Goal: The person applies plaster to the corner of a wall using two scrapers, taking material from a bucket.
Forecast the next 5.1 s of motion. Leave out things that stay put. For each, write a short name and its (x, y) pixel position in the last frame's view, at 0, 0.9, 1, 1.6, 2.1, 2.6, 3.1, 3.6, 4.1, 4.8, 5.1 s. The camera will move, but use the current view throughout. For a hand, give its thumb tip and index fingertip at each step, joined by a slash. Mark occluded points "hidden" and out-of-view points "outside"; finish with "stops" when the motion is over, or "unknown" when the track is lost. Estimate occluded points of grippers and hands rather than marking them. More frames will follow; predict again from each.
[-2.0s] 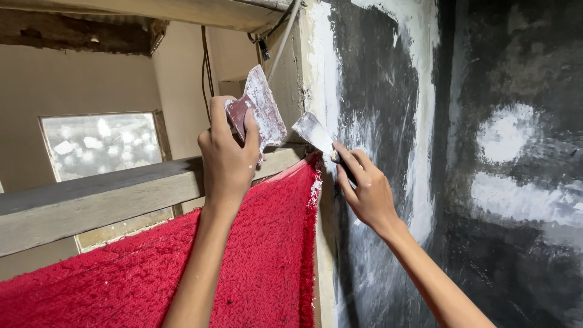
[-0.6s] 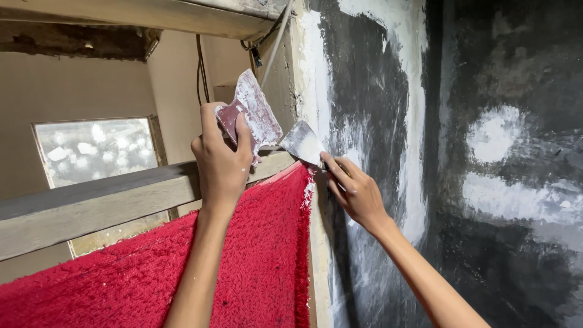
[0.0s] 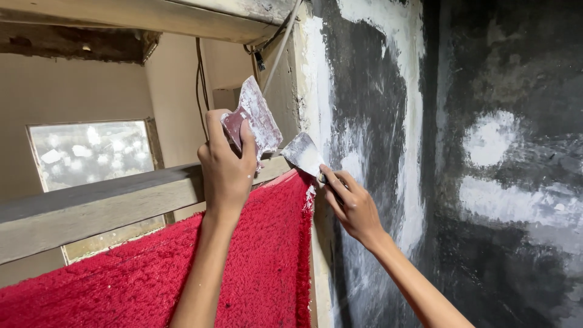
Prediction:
wide maroon plastic scraper: (254, 122) (251, 121) (255, 122) (269, 134) (271, 134) (269, 135) (267, 136) (266, 137) (263, 135) stops
metal putty knife with black and yellow handle: (313, 163) (320, 152) (323, 155) (326, 142) (333, 147) (326, 147) (320, 150) (328, 152) (323, 146) (319, 147) (317, 155)
left hand: (244, 122)/(234, 118) (244, 121)/(236, 118) (248, 123)/(242, 120) (260, 136)/(255, 136) (263, 138)/(257, 136) (262, 137)/(256, 135) (259, 138)/(254, 135) (258, 138)/(250, 129) (256, 138)/(251, 131) stops
right hand: (327, 189)/(322, 163) (329, 177)/(329, 155) (330, 181)/(330, 159) (335, 169)/(334, 146) (342, 174)/(342, 152) (333, 172)/(333, 151) (327, 175)/(327, 153) (336, 176)/(338, 155) (341, 156)/(331, 167) (331, 169)/(332, 147) (331, 174)/(327, 155)

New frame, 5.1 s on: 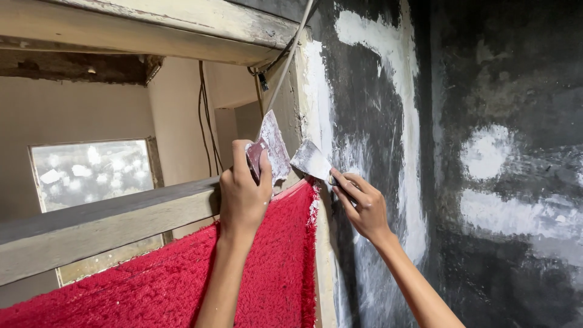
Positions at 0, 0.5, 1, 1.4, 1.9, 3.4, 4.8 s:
wide maroon plastic scraper: (271, 149) (259, 148) (249, 148) stops
metal putty knife with black and yellow handle: (322, 170) (321, 173) (323, 170) (317, 141) (312, 142) (318, 131) (321, 134)
left hand: (262, 153)/(257, 151) (253, 152)/(240, 139) (241, 149)/(232, 135) (239, 150)/(227, 134) (238, 150)/(232, 141) (240, 143)/(232, 141) (241, 145)/(232, 139)
right hand: (336, 189)/(332, 170) (336, 192)/(331, 172) (338, 188)/(334, 169) (332, 160)/(327, 146) (329, 160)/(325, 140) (349, 135)/(325, 124) (347, 141)/(330, 130)

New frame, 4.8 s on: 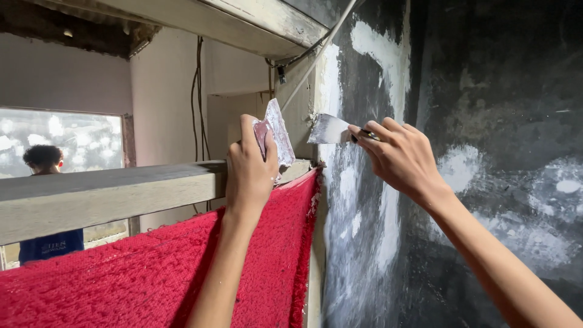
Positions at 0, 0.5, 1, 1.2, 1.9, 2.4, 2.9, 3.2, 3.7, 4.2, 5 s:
wide maroon plastic scraper: (275, 136) (274, 136) (275, 135) (277, 136) (279, 136) (280, 135) (281, 135) (280, 136) (284, 130) (285, 129) (280, 143)
metal putty knife with black and yellow handle: (341, 131) (341, 130) (343, 130) (339, 137) (338, 157) (337, 155) (339, 153) (337, 150) (333, 156) (328, 158) (325, 161)
left hand: (269, 131)/(261, 125) (267, 131)/(260, 126) (269, 132)/(263, 130) (269, 133)/(264, 132) (272, 134)/(266, 133) (273, 134)/(268, 133) (273, 135)/(268, 133) (273, 135)/(270, 134) (276, 134)/(268, 131) (279, 139)/(270, 139) (273, 154)/(261, 140)
right hand: (364, 141)/(349, 129) (367, 141)/(354, 126) (347, 151)/(353, 134) (343, 155)/(348, 139) (342, 177)/(346, 162) (341, 175)/(346, 161) (342, 176)/(347, 161) (340, 170)/(345, 156) (337, 176)/(341, 161) (329, 178)/(336, 163) (324, 186)/(332, 169)

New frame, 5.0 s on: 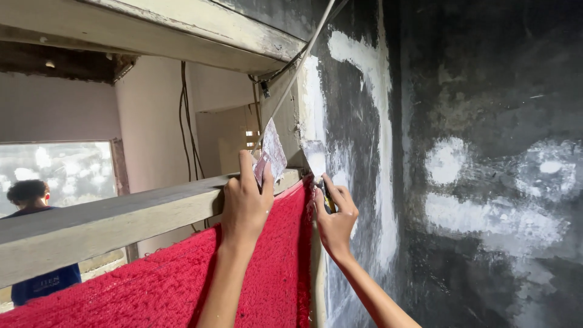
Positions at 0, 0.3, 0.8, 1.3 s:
wide maroon plastic scraper: (271, 156) (265, 158) (260, 169) (283, 199)
metal putty knife with black and yellow handle: (317, 168) (310, 178) (315, 183) (343, 200)
left hand: (266, 167)/(253, 155) (260, 172)/(249, 163) (255, 178)/(243, 176) (275, 210)/(266, 210)
right hand: (318, 192)/(324, 175) (312, 201)/(317, 183) (316, 206)/(322, 188) (345, 226)/(350, 205)

